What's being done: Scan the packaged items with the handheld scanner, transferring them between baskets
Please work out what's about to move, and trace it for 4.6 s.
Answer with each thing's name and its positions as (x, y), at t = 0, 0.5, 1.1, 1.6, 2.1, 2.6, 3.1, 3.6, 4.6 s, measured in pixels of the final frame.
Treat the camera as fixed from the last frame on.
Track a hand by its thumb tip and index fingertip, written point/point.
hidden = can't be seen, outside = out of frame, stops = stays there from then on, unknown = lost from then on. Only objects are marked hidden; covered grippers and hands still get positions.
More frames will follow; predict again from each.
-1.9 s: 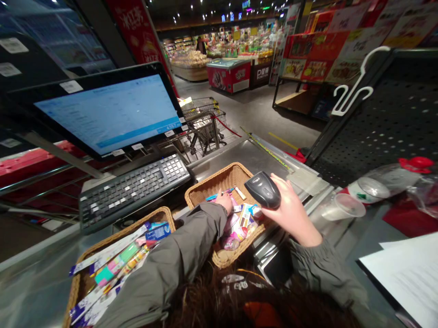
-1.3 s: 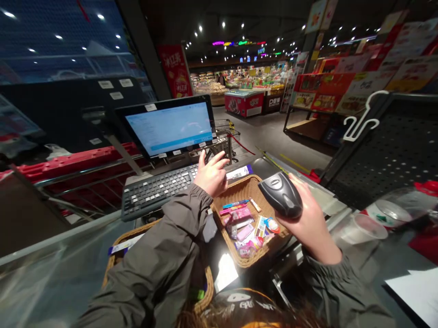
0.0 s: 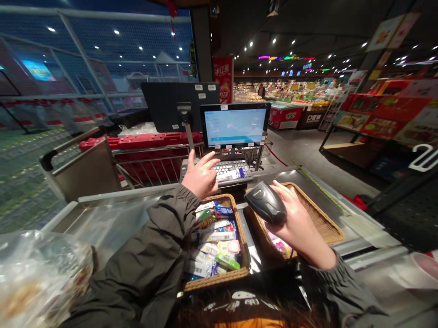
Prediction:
black handheld barcode scanner: (266, 202) (256, 209) (271, 208) (323, 209) (337, 207) (337, 203) (339, 205) (346, 198) (268, 202)
slim white and blue packet: (228, 176) (217, 210) (224, 222) hidden hidden hidden hidden hidden hidden
flat bright pink packet: (268, 218) (268, 218) (268, 218) (268, 218) (268, 218) (268, 218) (273, 222) (291, 181) (229, 169)
left hand: (216, 181)/(216, 183) (208, 213)/(207, 214) (216, 223)/(219, 220) (264, 217)/(264, 208) (268, 222)/(272, 212) (275, 221)/(269, 213) (272, 225)/(273, 213) (284, 181)/(289, 169) (213, 175)/(215, 161)
right hand: (269, 218)/(263, 195) (261, 224)/(252, 205) (273, 224)/(269, 202) (316, 220)/(320, 201) (331, 218)/(336, 199) (334, 215)/(337, 195) (335, 216)/(338, 197) (336, 207)/(347, 188) (268, 216)/(264, 194)

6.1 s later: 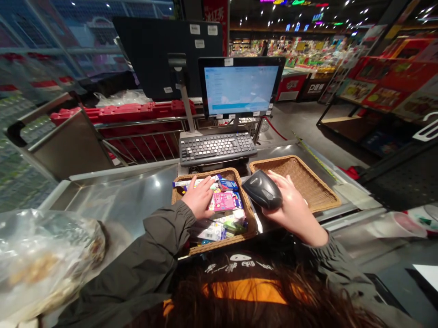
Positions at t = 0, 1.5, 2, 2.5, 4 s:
black handheld barcode scanner: (262, 190) (342, 175) (343, 174) (346, 171) (274, 183)
flat bright pink packet: (223, 201) hidden hidden hidden (241, 209)
slim white and blue packet: hidden hidden (279, 185) (299, 172) (235, 148)
right hand: (265, 206)/(259, 186) (334, 185)/(340, 166) (336, 183)/(343, 165) (338, 180)/(348, 162) (279, 193)/(268, 177)

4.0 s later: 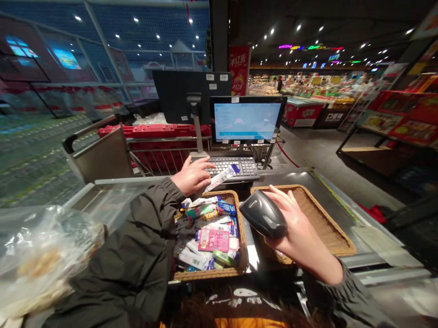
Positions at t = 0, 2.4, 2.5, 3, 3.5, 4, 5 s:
black handheld barcode scanner: (263, 215) (352, 214) (355, 215) (338, 210) (285, 212) (258, 221) (251, 207)
slim white and blue packet: (222, 177) hidden hidden hidden (203, 247) stops
small pale pink box: hidden hidden (284, 226) (292, 167) (236, 166) (207, 178) (213, 210)
left hand: (210, 181)/(206, 186) (289, 233)/(288, 229) (287, 226)/(287, 219) (282, 170)/(283, 166) (225, 172)/(225, 165) (197, 183)/(197, 176) (204, 214)/(207, 208)
right hand: (266, 228)/(257, 208) (343, 225)/(350, 205) (345, 224)/(355, 205) (329, 222)/(340, 196) (287, 224)/(278, 201) (259, 234)/(251, 208) (252, 222)/(248, 204)

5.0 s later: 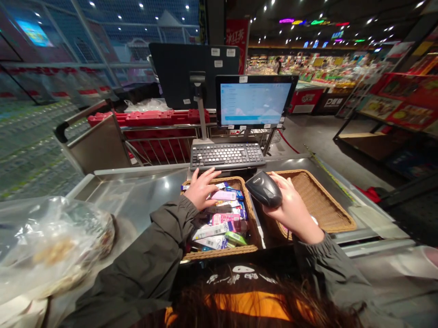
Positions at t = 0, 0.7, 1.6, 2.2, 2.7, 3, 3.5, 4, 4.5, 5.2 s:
black handheld barcode scanner: (264, 190) (306, 179) (343, 179) (342, 177) (343, 177) (354, 176) (352, 174) (308, 179) (276, 187) (267, 187)
small pale pink box: (224, 195) (236, 203) stops
pink and purple pen: (279, 194) (279, 194) (279, 194) (284, 197) (289, 202) (309, 178) (304, 155) (275, 146) (248, 151) (233, 167)
left hand: (215, 199)/(217, 193) (233, 201)/(236, 191) (276, 197)/(277, 196) (277, 202)/(276, 200) (282, 201)/(283, 197) (296, 177)/(299, 177) (287, 160)/(290, 158) (256, 151)/(255, 155) (228, 157)/(229, 161) (216, 170)/(217, 173)
right hand: (266, 204)/(261, 187) (303, 193)/(304, 174) (340, 190)/(342, 173) (339, 187)/(341, 170) (339, 188)/(343, 172) (347, 186)/(355, 170) (344, 185)/(354, 164) (307, 192)/(302, 172) (279, 202)/(271, 181) (272, 203)/(263, 185)

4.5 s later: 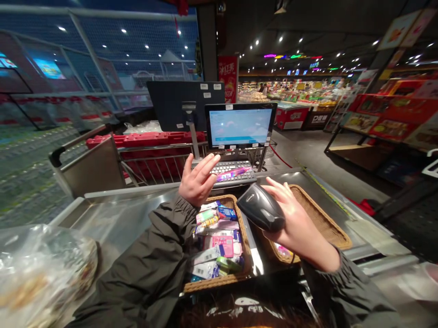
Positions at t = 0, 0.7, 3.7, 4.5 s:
black handheld barcode scanner: (261, 208) (253, 208) (349, 210) (313, 204)
pink and purple pen: (232, 173) (223, 187) hidden hidden
left hand: (214, 179)/(215, 183) (204, 191)/(206, 194) unknown
right hand: (265, 223)/(255, 201) (259, 224)/(249, 205) (345, 223)/(346, 202) (312, 220)/(312, 193)

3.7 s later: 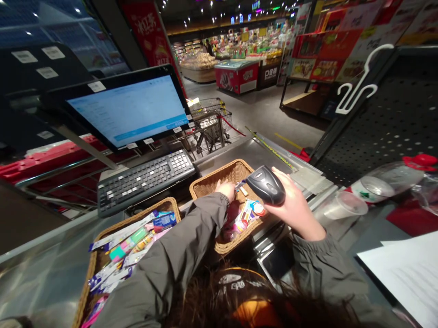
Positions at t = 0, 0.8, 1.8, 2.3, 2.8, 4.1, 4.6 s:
black handheld barcode scanner: (266, 185) (214, 204) (144, 256) (145, 253) (161, 246) (251, 193) (255, 184)
slim white and blue packet: hidden (168, 200) (44, 245) (74, 244) (138, 268) hidden hidden
right hand: (263, 200)/(262, 177) (217, 222)/(210, 192) (156, 274)/(134, 252) (157, 271)/(137, 246) (170, 265)/(156, 243) (246, 209)/(250, 184) (254, 198)/(253, 176)

